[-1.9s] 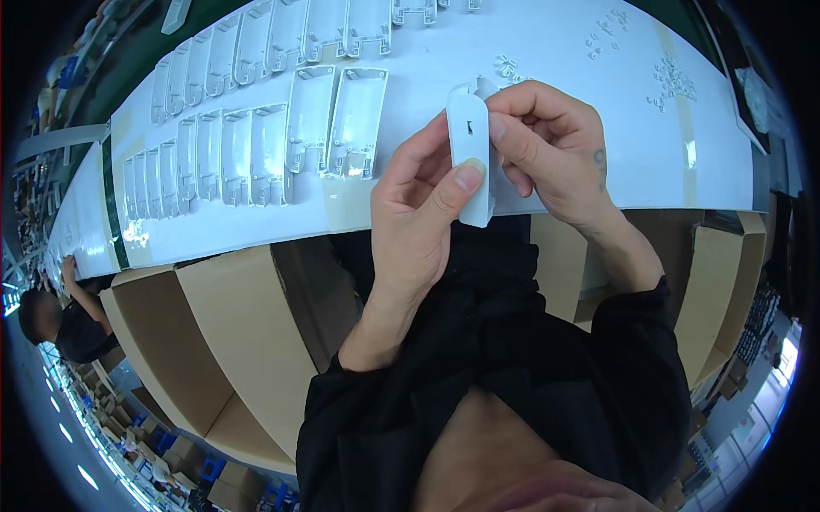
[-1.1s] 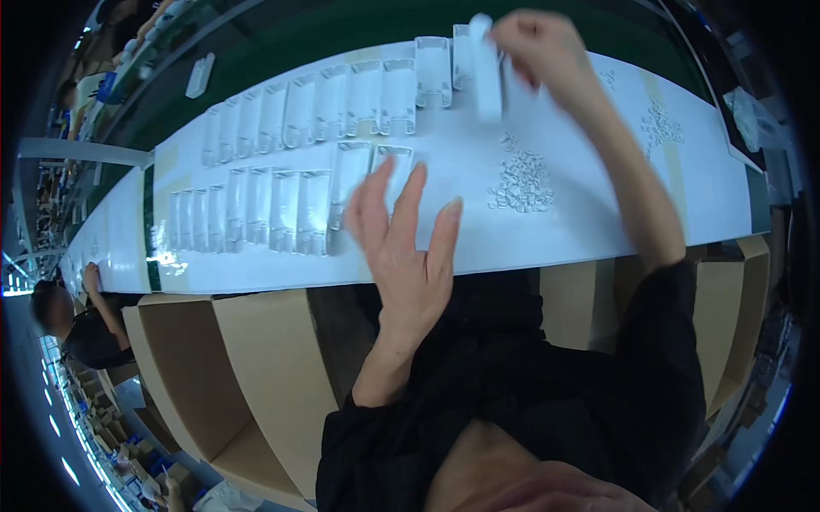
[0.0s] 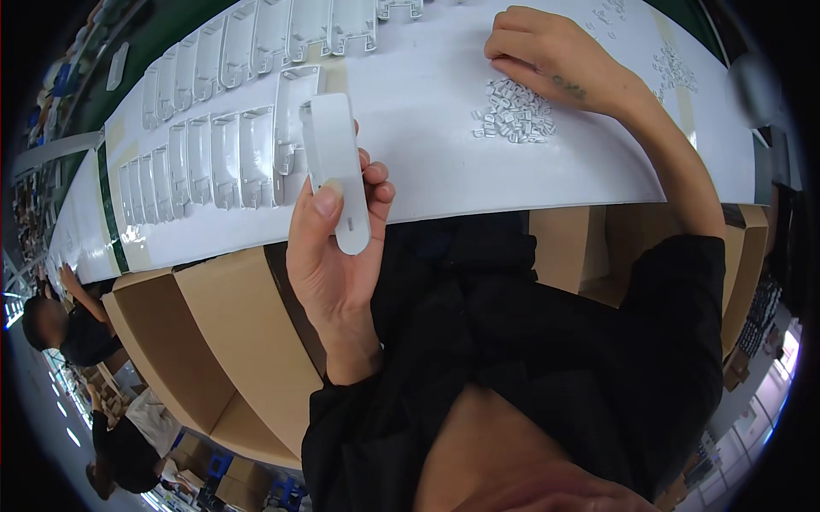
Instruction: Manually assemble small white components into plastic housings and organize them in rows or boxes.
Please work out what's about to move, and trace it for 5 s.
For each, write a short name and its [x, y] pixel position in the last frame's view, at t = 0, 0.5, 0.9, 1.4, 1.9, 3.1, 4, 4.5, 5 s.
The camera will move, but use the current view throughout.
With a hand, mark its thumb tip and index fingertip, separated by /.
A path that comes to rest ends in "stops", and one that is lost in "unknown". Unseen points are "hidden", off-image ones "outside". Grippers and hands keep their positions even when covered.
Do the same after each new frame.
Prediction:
white plastic housing: [334, 166] [334, 168] [394, 142] [382, 152] [383, 138] [402, 107] [393, 122] [391, 168] [383, 178]
left hand: [321, 195]/[337, 137] [342, 193]/[344, 141] [427, 166]/[397, 114] [420, 169]/[394, 127] [378, 152]/[367, 110] [415, 123]/[408, 78] [419, 137]/[407, 91] [340, 171]/[360, 135] [331, 183]/[354, 155]
right hand: [498, 61]/[485, 52] [531, 30]/[533, 29] [556, 35]/[552, 29] [553, 32]/[546, 26] [559, 34]/[557, 33] [442, 162]/[433, 162] [438, 183]/[430, 183] [498, 124]/[489, 112] [482, 72]/[483, 62]

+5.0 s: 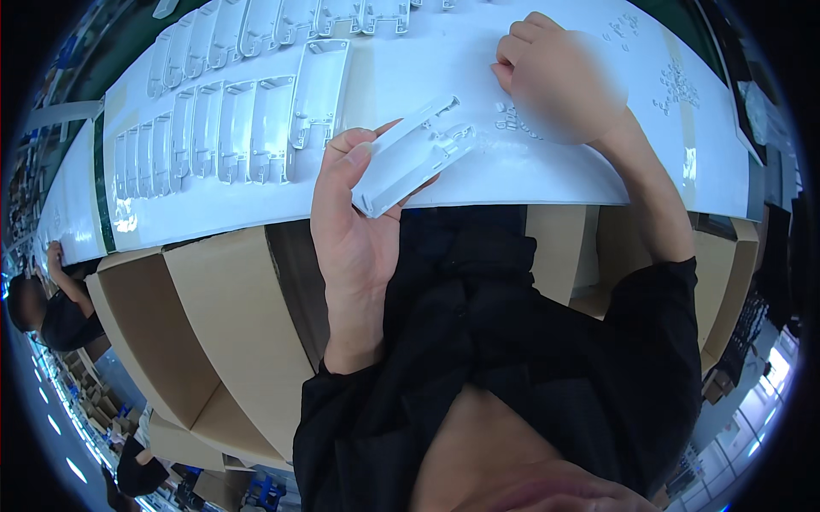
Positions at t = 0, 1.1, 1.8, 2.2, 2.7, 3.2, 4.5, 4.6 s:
white plastic housing: [407, 156] [432, 116] [462, 109] outside hidden hidden hidden hidden
white plastic housing: [319, 92] [319, 92] [319, 92] [319, 92] [379, 100] [374, 97] [419, 95] [423, 98]
left hand: [352, 156]/[376, 132] [414, 134]/[407, 96] [453, 131]/[432, 88] [424, 97]/[389, 54] [383, 139]/[370, 111] [404, 123]/[378, 91] [402, 102]/[413, 74] [407, 105]/[415, 74]
right hand: [504, 68]/[505, 58] [485, 79]/[487, 88] [481, 90]/[471, 95] outside/[503, 8] outside [544, 43]/[548, 40] [449, 156]/[447, 162] [449, 159]/[445, 162]

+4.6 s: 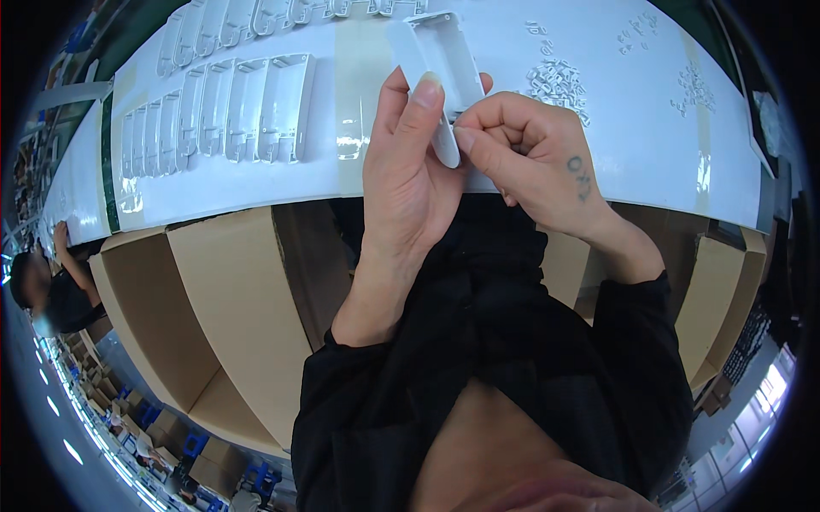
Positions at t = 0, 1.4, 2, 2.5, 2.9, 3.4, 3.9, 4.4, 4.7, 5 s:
white plastic housing: [442, 79] [403, 130] [396, 124] [448, 108] [494, 107] outside outside hidden hidden hidden
white plastic housing: outside outside outside outside outside outside outside [416, 103] [384, 124] [389, 122]
left hand: [425, 85]/[434, 57] [337, 142]/[361, 111] [324, 139]/[357, 109] [428, 134]/[418, 85] [484, 145]/[466, 82] [461, 132]/[448, 98] [455, 134]/[453, 110] [416, 85]/[432, 68] [381, 111]/[388, 90] [386, 112]/[393, 92]
right hand: [466, 144]/[462, 147] [557, 84]/[554, 81] [552, 82]/[555, 82] [511, 69]/[505, 79] [523, 85]/[511, 92] outside outside outside [534, 24]/[528, 16] [532, 17]/[535, 20]

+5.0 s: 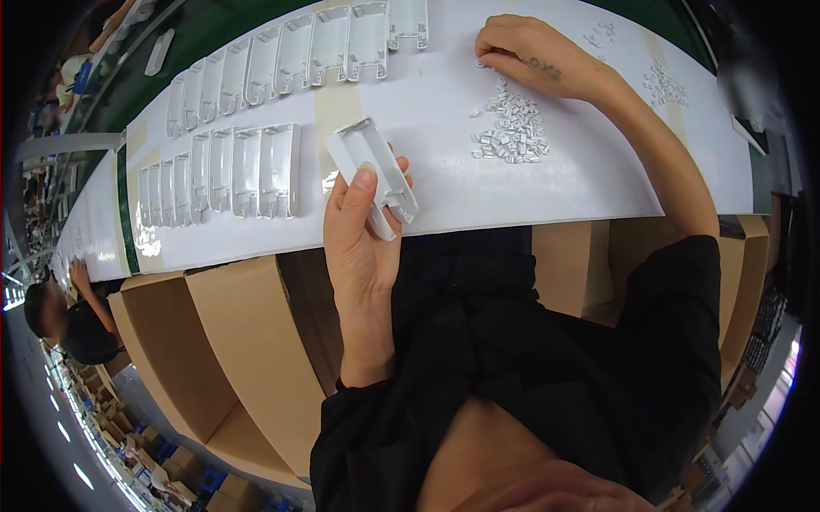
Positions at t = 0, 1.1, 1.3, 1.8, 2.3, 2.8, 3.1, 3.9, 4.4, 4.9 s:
white plastic housing: [372, 174] [429, 185] [474, 203] [439, 198] [396, 162] [392, 168] [376, 195] [371, 205] [367, 193] [410, 172]
left hand: [359, 172]/[368, 149] [420, 195]/[414, 148] [456, 222]/[455, 176] [424, 211]/[410, 169] [371, 191]/[368, 143] [390, 195]/[374, 147] [327, 232]/[338, 174] [313, 240]/[329, 207] [323, 221]/[335, 186] [383, 207]/[376, 169]
right hand: [485, 58]/[489, 59] [468, 160]/[455, 155] [483, 183]/[468, 172] [463, 176]/[462, 176] [413, 234]/[407, 232] [413, 243]/[405, 236] [429, 226]/[414, 226] [430, 114]/[434, 112] [420, 119]/[419, 114] [388, 162]/[391, 175]

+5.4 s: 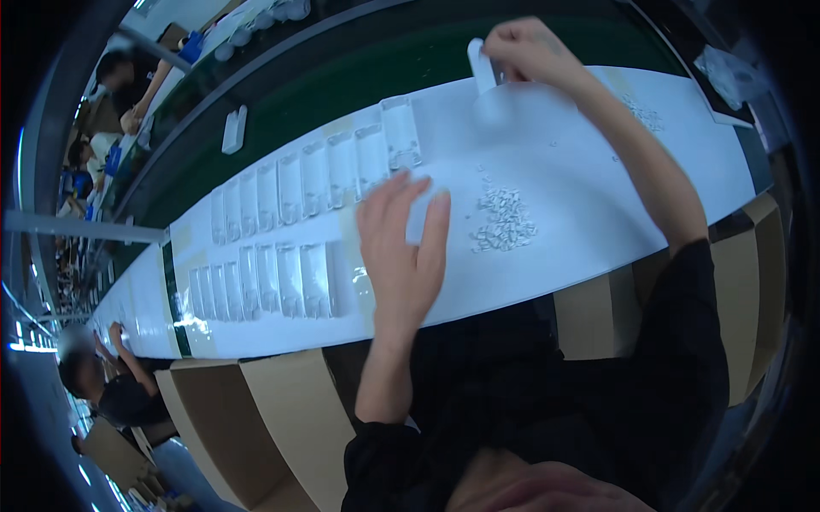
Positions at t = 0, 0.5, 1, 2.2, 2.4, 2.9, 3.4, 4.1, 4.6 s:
white plastic housing: [487, 79] [605, 39] hidden hidden hidden hidden hidden hidden hidden
white plastic housing: [400, 132] [406, 135] [361, 245] [396, 260] [403, 262] [416, 258] [404, 266] [452, 278] [424, 291]
left hand: [442, 204]/[430, 185] [436, 146]/[426, 140] [358, 279]/[356, 231] [388, 267]/[397, 238] [395, 269]/[404, 236] [413, 269]/[420, 235] [413, 277]/[389, 245] [445, 296]/[447, 296] [408, 292]/[410, 275]
right hand: [484, 49]/[488, 61] [583, 14]/[588, 17] [502, 160]/[498, 153] [436, 288]/[435, 289] [433, 292]/[432, 293] [438, 295]/[437, 299] [451, 292]/[444, 285] [480, 291]/[478, 288] [481, 263]/[481, 257]

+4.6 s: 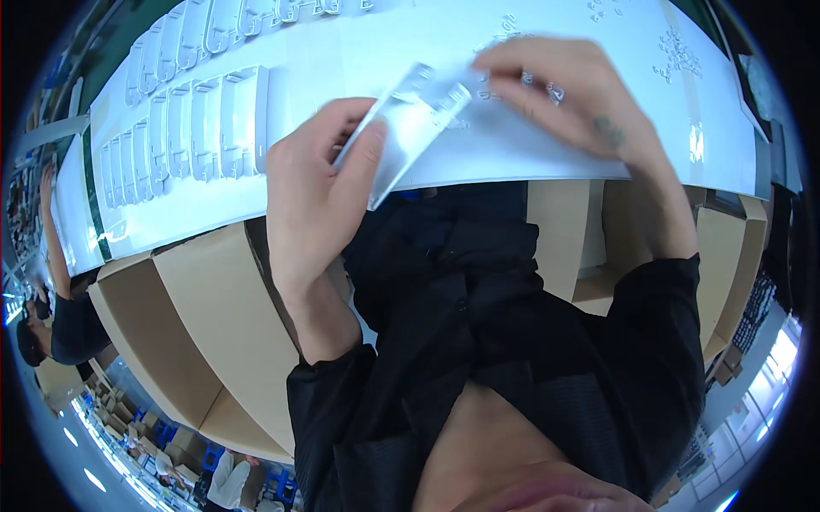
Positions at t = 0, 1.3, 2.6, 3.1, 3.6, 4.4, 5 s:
white plastic housing: [404, 131] [447, 91] hidden hidden hidden hidden hidden
white plastic housing: outside outside outside outside outside [437, 71] [437, 64]
left hand: [374, 135]/[379, 114] [444, 103]/[426, 58] [377, 135]/[372, 115] outside outside [411, 66]/[427, 44] [437, 56]/[448, 30]
right hand: [493, 109]/[494, 101] [460, 59]/[447, 64] outside outside [618, 35]/[611, 29] [610, 51]/[610, 55] [475, 128]/[466, 130]

